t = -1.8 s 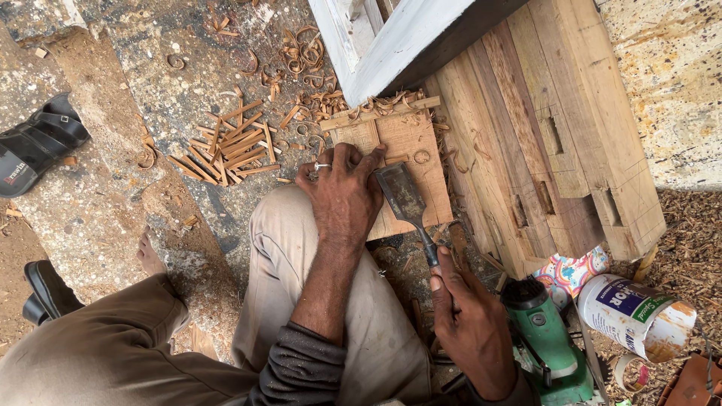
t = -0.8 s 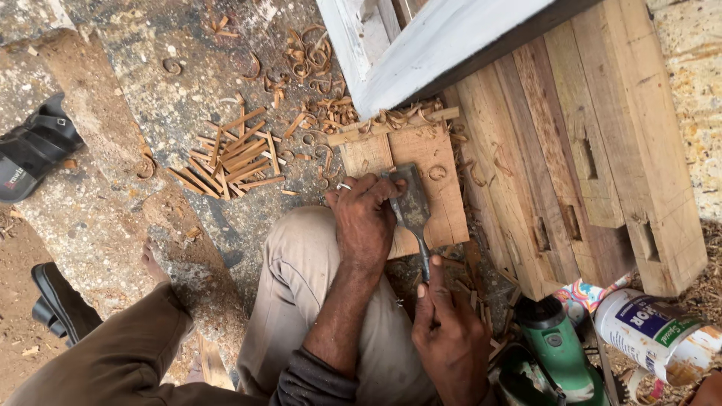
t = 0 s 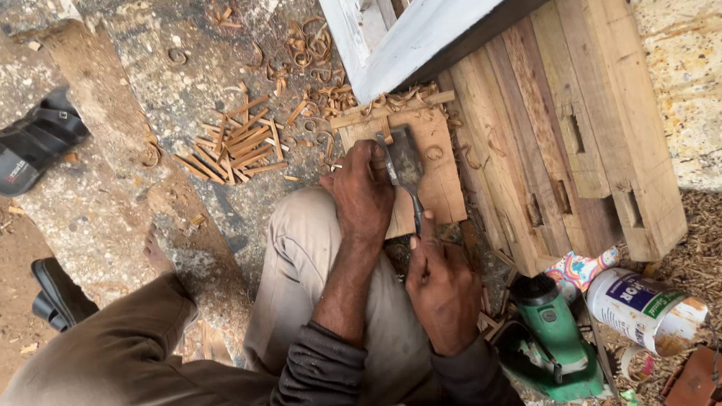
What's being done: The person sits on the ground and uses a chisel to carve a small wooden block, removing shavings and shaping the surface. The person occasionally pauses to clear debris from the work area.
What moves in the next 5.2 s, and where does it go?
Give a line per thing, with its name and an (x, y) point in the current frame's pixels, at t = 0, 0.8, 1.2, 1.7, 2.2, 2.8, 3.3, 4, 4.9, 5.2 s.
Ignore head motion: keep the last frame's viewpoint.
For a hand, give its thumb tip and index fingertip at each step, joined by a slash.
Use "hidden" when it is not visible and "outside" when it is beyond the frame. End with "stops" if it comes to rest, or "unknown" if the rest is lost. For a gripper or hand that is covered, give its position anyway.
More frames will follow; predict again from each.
wide chisel with wooden handle: (416, 204) (407, 195) (463, 213) (457, 229) (451, 235) (437, 242) (426, 229) (426, 226) (440, 188) (462, 222)
left hand: (379, 152)/(374, 148) (378, 157)/(376, 155) (397, 168)/(390, 163) (393, 169)/(385, 167) (395, 177)/(387, 149) (382, 177)/(387, 149) (380, 172)/(394, 165) (377, 163)/(376, 141) (387, 170)/(388, 160) (378, 175)/(394, 160)
right hand: (420, 249)/(432, 218) (406, 238)/(424, 205) (478, 257)/(474, 230) (470, 278)/(471, 248) (462, 292)/(472, 253) (447, 289)/(455, 255) (429, 277)/(446, 239) (428, 267)/(440, 234) (462, 236)/(445, 220) (466, 279)/(483, 240)

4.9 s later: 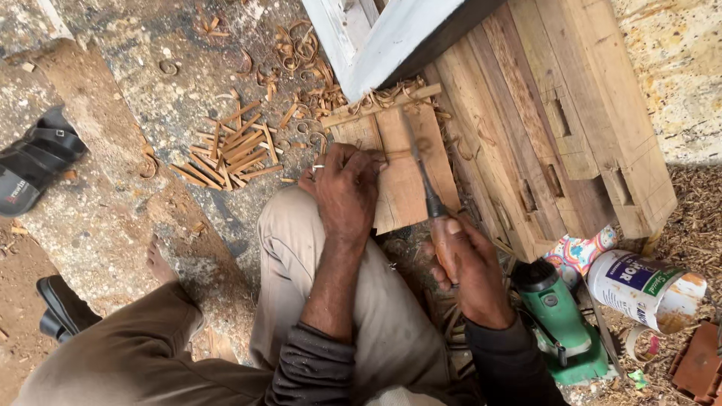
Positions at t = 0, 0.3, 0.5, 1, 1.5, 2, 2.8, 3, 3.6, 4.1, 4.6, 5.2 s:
wide chisel with wooden handle: (428, 185) (452, 216) (444, 219) (436, 218) (429, 230) (422, 231) (403, 204) (397, 197) (398, 199) (452, 220) (439, 226) (431, 230)
left hand: (376, 172)/(375, 162) (368, 177)/(382, 161) (367, 177)/(382, 162) (375, 175)/(377, 152) (371, 178)/(376, 153) (369, 174)/(380, 158) (366, 173)/(382, 162) (365, 181)/(380, 163) (368, 169)/(361, 140) (377, 169)/(367, 174) (376, 171)/(367, 170) (373, 177)/(368, 151)
right hand: (452, 229)/(435, 215) (460, 270)/(473, 231) (455, 274)/(466, 237) (453, 272)/(462, 234) (447, 279)/(453, 246) (435, 276)/(442, 243) (410, 250)/(419, 216) (402, 240)/(412, 207) (410, 233)/(412, 203) (479, 267)/(462, 241) (465, 266)/(454, 240) (448, 274)/(453, 244)

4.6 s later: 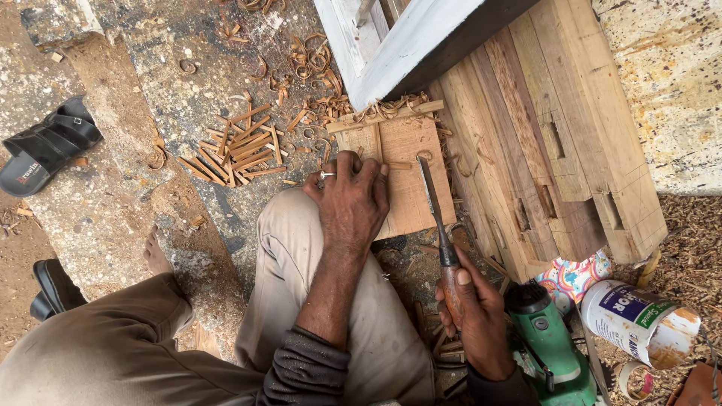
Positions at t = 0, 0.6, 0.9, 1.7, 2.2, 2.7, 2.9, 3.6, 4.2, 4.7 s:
wide chisel with wooden handle: (441, 231) (433, 234) (427, 235) (402, 188) (410, 211) (403, 190) (393, 173) (455, 224) (425, 233) (420, 226)
left hand: (383, 171)/(374, 170) (379, 177)/(377, 151) (374, 178)/(377, 149) (374, 177)/(386, 158) (371, 173)/(389, 161) (372, 177)/(390, 151) (376, 178)/(391, 154) (385, 177)/(379, 174) (376, 180)/(381, 152) (372, 180)/(385, 155)
right hand: (463, 273)/(455, 247) (446, 278)/(453, 249) (440, 275)/(445, 248) (408, 239)/(418, 201) (416, 262)/(427, 225) (409, 243)/(422, 210) (399, 222)/(413, 191) (458, 279)/(464, 240) (440, 283)/(448, 250) (435, 283)/(443, 241)

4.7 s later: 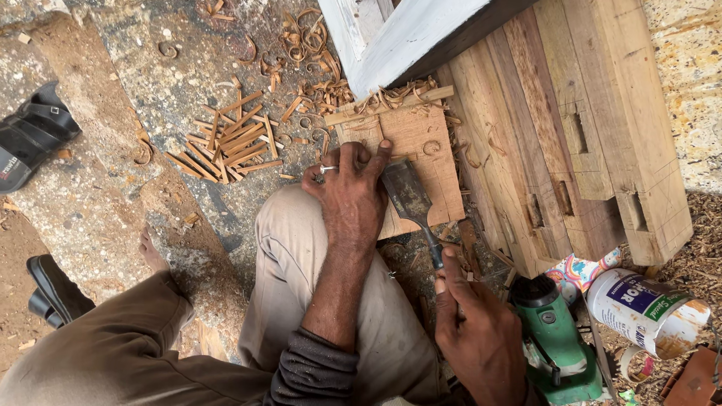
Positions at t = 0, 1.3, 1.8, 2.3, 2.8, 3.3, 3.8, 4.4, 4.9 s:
wide chisel with wooden handle: (428, 232) (453, 202) (444, 211) (446, 210) (446, 210) (446, 210) (446, 210) (440, 209) (431, 206)
thin wooden peg: (381, 133) (375, 132) (249, 132) hidden hidden hidden hidden hidden hidden
thin wooden peg: hidden hidden hidden hidden hidden (485, 298) (441, 271) (361, 172) (374, 149)
left hand: (374, 178)/(387, 152) (379, 164)/(375, 154) (234, 144)/(215, 129) (232, 110)/(197, 79) (324, 162)/(306, 152) (368, 197)/(351, 186) (431, 265)/(457, 245) (373, 177)/(370, 166) (372, 174)/(362, 168)
right hand: (441, 289)/(450, 246) (465, 250)/(456, 226) (431, 262)/(451, 224) (494, 292)/(499, 278) (461, 289)/(462, 282) (496, 299)/(477, 294) (443, 255)/(419, 253) (463, 233)/(443, 218) (427, 267)/(447, 234)

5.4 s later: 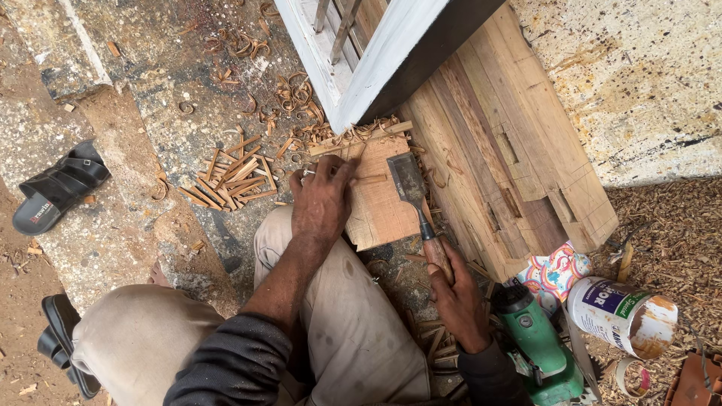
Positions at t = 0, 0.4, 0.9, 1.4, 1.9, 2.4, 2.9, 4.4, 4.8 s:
wide chisel with wooden handle: (421, 214) (422, 215) (423, 215) (422, 214) (423, 217) (427, 223) (409, 234) (392, 219) (391, 206)
thin wooden peg: (359, 156) (358, 156) (355, 149) (366, 175) (370, 180) (362, 161) stops
left hand: (349, 185)/(358, 164) (335, 187)/(356, 170) (336, 164)/(347, 155) (350, 162)/(362, 162) (376, 194)/(367, 170) (367, 189)/(365, 167) (361, 187)/(364, 169) (357, 189)/(365, 179) (362, 198)/(364, 176)
right hand: (431, 269)/(440, 240) (429, 268)/(441, 239) (429, 267)/(442, 240) (429, 266)/(442, 240) (430, 259)/(434, 241) (443, 270)/(443, 249) (432, 277)/(432, 256) (400, 261)/(410, 233) (398, 246)/(409, 220)

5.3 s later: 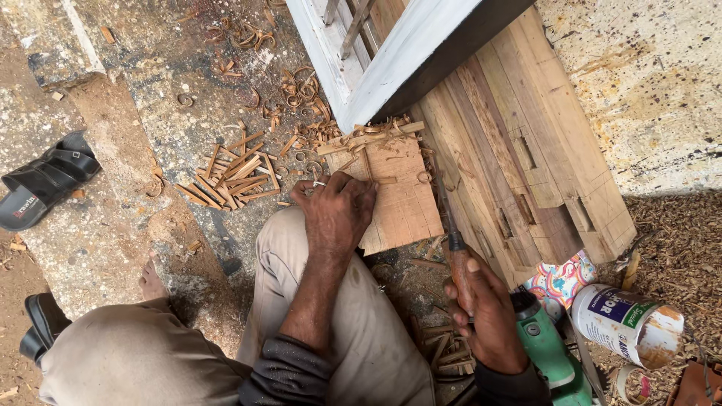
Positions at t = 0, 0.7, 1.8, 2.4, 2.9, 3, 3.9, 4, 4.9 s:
wide chisel with wooden handle: (450, 221) (427, 239) (398, 227) (396, 230) (384, 200) (390, 211) (413, 245) (413, 244) (400, 219)
thin wooden peg: (367, 166) (368, 163) (368, 161) (367, 155) (365, 150) (366, 151) (372, 162) stops
left hand: (373, 187)/(364, 190) (372, 193)/(369, 173) (361, 195)/(373, 181) (358, 198)/(353, 167) (356, 193)/(346, 167) (359, 186)/(347, 161) (366, 193)/(375, 168) stops
right hand: (473, 260)/(453, 247) (443, 284)/(446, 256) (406, 269)/(413, 241) (400, 262)/(411, 234) (390, 242)/(402, 213) (399, 247)/(402, 221) (430, 285)/(435, 260) (426, 285)/(431, 258) (407, 261)/(417, 232)

